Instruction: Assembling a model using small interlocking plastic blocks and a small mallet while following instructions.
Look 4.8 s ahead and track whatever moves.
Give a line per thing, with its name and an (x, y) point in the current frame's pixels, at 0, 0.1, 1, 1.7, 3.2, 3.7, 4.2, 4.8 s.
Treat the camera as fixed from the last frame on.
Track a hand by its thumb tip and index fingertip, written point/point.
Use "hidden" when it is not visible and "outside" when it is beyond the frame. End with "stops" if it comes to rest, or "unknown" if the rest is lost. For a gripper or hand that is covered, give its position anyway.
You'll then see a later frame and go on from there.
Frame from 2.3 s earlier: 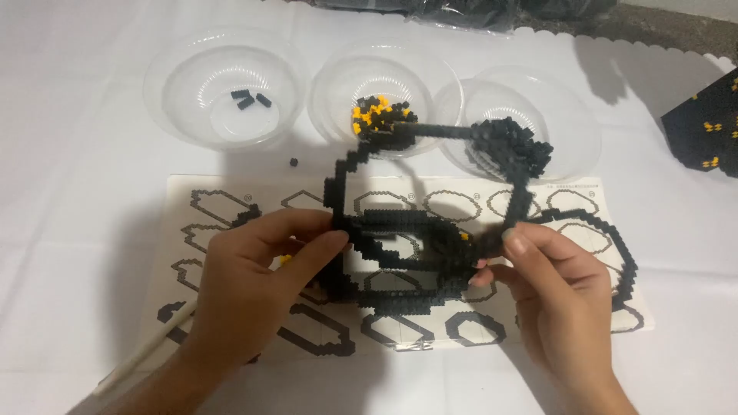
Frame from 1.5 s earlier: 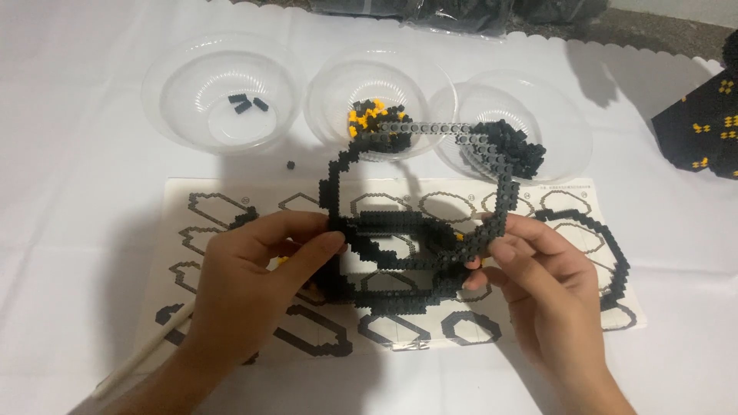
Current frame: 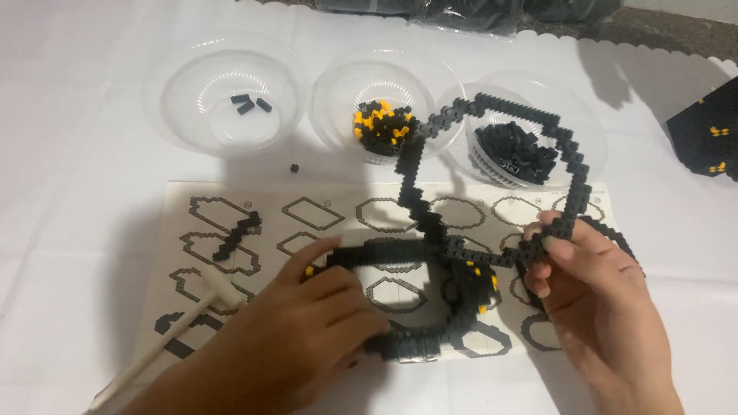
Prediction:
smaller black block ring: (494, 179) (486, 186) (472, 192) (467, 190) (450, 208) (448, 207) (445, 290) (420, 325)
black and yellow oval block assembly: (398, 297) (402, 315) (401, 316) (391, 313) stops
left hand: (374, 332)/(378, 337) (382, 341)/(389, 346) (391, 363)/(387, 348) outside unknown
right hand: (553, 247)/(542, 222) (546, 247)/(537, 228) (537, 254)/(526, 231) (534, 253)/(519, 231) (517, 263)/(503, 241) (517, 263)/(502, 242) (514, 341)/(504, 315) (499, 374)/(508, 338)

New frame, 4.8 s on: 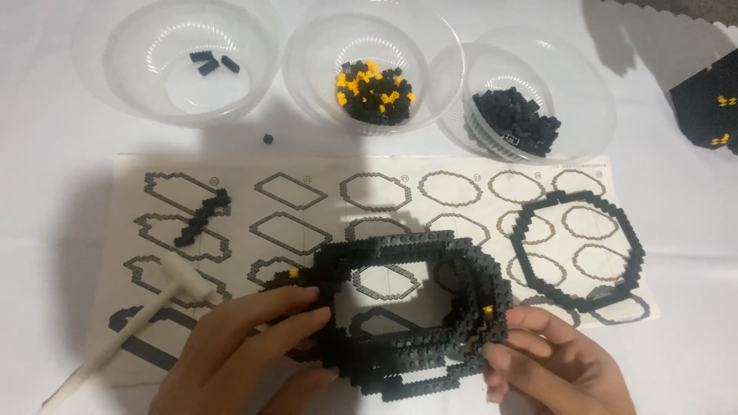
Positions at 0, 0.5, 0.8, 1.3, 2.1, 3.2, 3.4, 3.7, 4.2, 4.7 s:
smaller black block ring: (413, 314) (404, 309) (403, 309) (401, 306) (404, 303) (405, 315) (404, 326) (403, 315) (406, 309) (404, 310)
left hand: (328, 366)/(322, 310) (316, 351)/(309, 296) (316, 352)/(311, 298) (319, 346)/(314, 299) (369, 374)/(371, 362) (364, 402)/(364, 391) (309, 372)/(336, 341) (332, 259)/(333, 241) (341, 260)/(338, 241) (340, 260)/(339, 238)
right hand: (494, 359)/(503, 321) (487, 344)/(494, 303) (486, 342)/(493, 295) (495, 357)/(466, 341) (483, 357)/(466, 327) (478, 359)/(482, 320) (535, 338)/(527, 291) (479, 254)/(462, 224) (469, 253)/(463, 229) (467, 253)/(457, 224)

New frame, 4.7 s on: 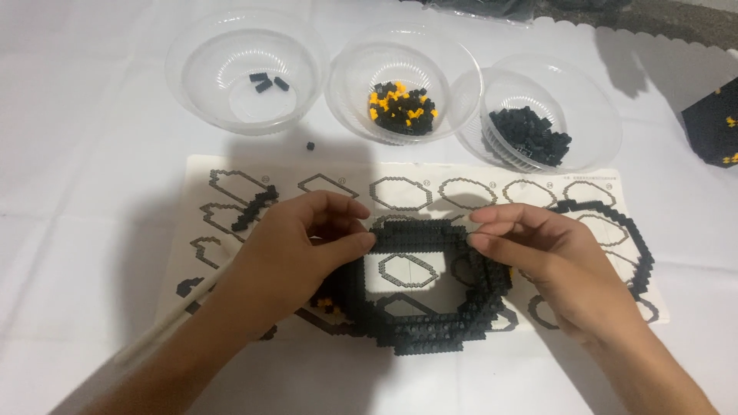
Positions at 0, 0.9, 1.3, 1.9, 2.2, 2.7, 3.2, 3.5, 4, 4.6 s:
smaller black block ring: (423, 286) (422, 286) (420, 286) (410, 290) (411, 290) (412, 289) (412, 286) (415, 286) (420, 287) (446, 268)
left hand: (370, 241)/(369, 225) (368, 239)/(370, 224) (361, 234)/(372, 232) (339, 242)/(367, 230) (333, 243)/(368, 229) (357, 239)/(359, 222) (360, 234)/(360, 214) (366, 236)/(363, 220) (363, 238)/(361, 222) (354, 169)/(390, 178)
right hand: (479, 244)/(472, 220) (480, 244)/(469, 222) (481, 244)/(470, 225) (465, 244)/(457, 228) (467, 245)/(459, 229) (468, 245)/(460, 229) (468, 243)/(465, 221) (457, 259)/(458, 223) (471, 256)/(462, 204) (540, 258)/(502, 234)

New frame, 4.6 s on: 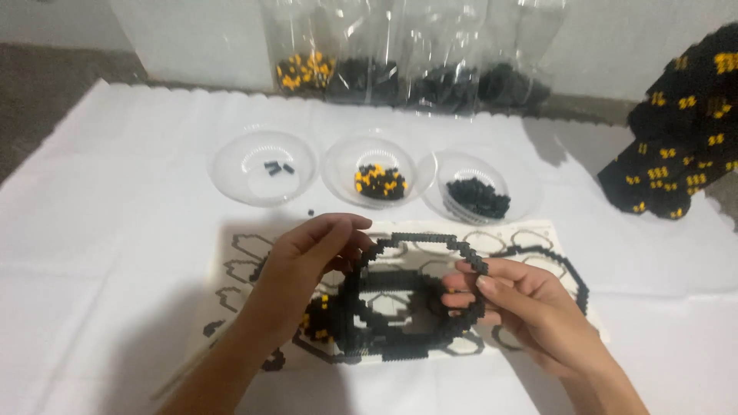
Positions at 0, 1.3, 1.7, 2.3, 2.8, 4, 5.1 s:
smaller black block ring: (415, 294) (430, 233) (434, 230) (429, 233) (426, 235) (407, 210) (411, 221)
black and yellow oval block assembly: (386, 315) (386, 313) (329, 304) (262, 299) stops
small white mallet: (198, 356) (198, 356) (180, 350) (152, 340) (166, 320) stops
left hand: (345, 224)/(369, 230) (371, 300)/(374, 282) (301, 285)/(309, 270) (236, 278)/(236, 263) (364, 222)/(370, 209) (340, 214)/(343, 192) (349, 221)/(349, 203)
right hand: (481, 282)/(456, 269) (491, 226)/(469, 217) (498, 224)/(475, 217) (495, 228)/(472, 218) (490, 230)/(467, 222) (450, 194)/(441, 192) (459, 190)/(431, 196)

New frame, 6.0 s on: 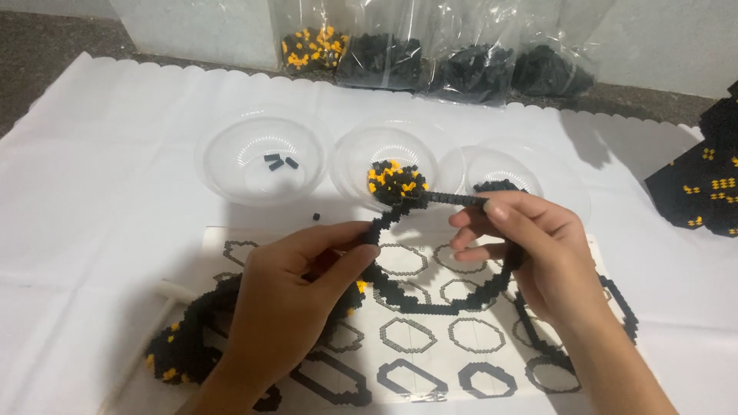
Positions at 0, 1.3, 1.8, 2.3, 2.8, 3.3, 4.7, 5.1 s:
smaller black block ring: (442, 254) (401, 273) (380, 248) (375, 252) (371, 249) (404, 259) (465, 374) (470, 362)
larger black block ring: (575, 314) (575, 314) (575, 314) (575, 314) (575, 314) (575, 314) (594, 330) (636, 318)
left hand: (369, 257)/(369, 232) (388, 259)/(377, 248) (341, 232)/(342, 220) (332, 227)/(336, 220) (331, 218)/(337, 212) (351, 232)/(365, 239) (421, 348)/(413, 326) (426, 337)/(419, 314)
right hand: (492, 207)/(468, 212) (449, 247)/(440, 239) (452, 245)/(448, 238) (445, 247)/(442, 246) (445, 243)/(439, 235) (482, 251)/(472, 240) (656, 297)/(664, 280) (620, 259)/(619, 241)

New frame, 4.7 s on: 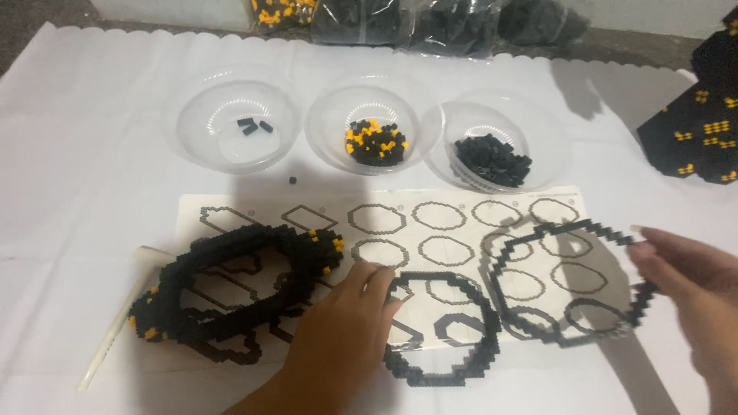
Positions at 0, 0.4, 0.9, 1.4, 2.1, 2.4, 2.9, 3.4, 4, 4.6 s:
larger black block ring: (572, 282) (609, 267) (507, 257) (502, 263) (502, 255) (501, 252) (497, 251) (485, 243) (483, 244) (495, 244)
left hand: (395, 306)/(385, 285) (399, 295)/(390, 273) (446, 338)/(448, 327) (433, 320)/(434, 334) (411, 300)/(421, 316) (414, 301)/(425, 308) (412, 298)/(420, 305) (436, 315)/(425, 333) (430, 307)/(420, 321) (402, 274)/(405, 275)
right hand: (634, 247)/(644, 230) (596, 209)/(597, 191) (552, 205)/(559, 192) (575, 223)/(554, 210) (585, 226)/(578, 241) (585, 227)/(577, 234) (583, 230)/(575, 230) (579, 237)/(567, 230) (524, 286)/(508, 267) (518, 324)/(499, 305)

